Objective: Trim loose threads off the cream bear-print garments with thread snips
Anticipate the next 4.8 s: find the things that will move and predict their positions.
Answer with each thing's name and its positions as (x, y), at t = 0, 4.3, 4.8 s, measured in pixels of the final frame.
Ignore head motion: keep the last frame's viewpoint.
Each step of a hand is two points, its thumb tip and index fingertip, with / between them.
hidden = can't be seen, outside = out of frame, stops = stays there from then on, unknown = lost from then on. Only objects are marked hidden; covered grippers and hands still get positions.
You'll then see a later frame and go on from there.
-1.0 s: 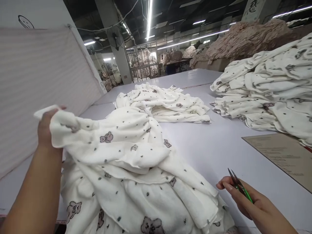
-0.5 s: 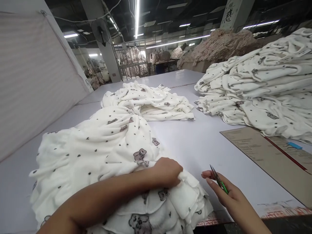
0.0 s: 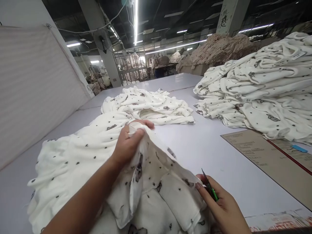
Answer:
cream bear-print garment: (132, 175) (107, 169) (129, 144)
left hand: (147, 130)/(151, 133) (99, 157)/(97, 141) (124, 129)/(121, 120)
right hand: (195, 183)/(193, 180) (125, 207)/(124, 195) unknown

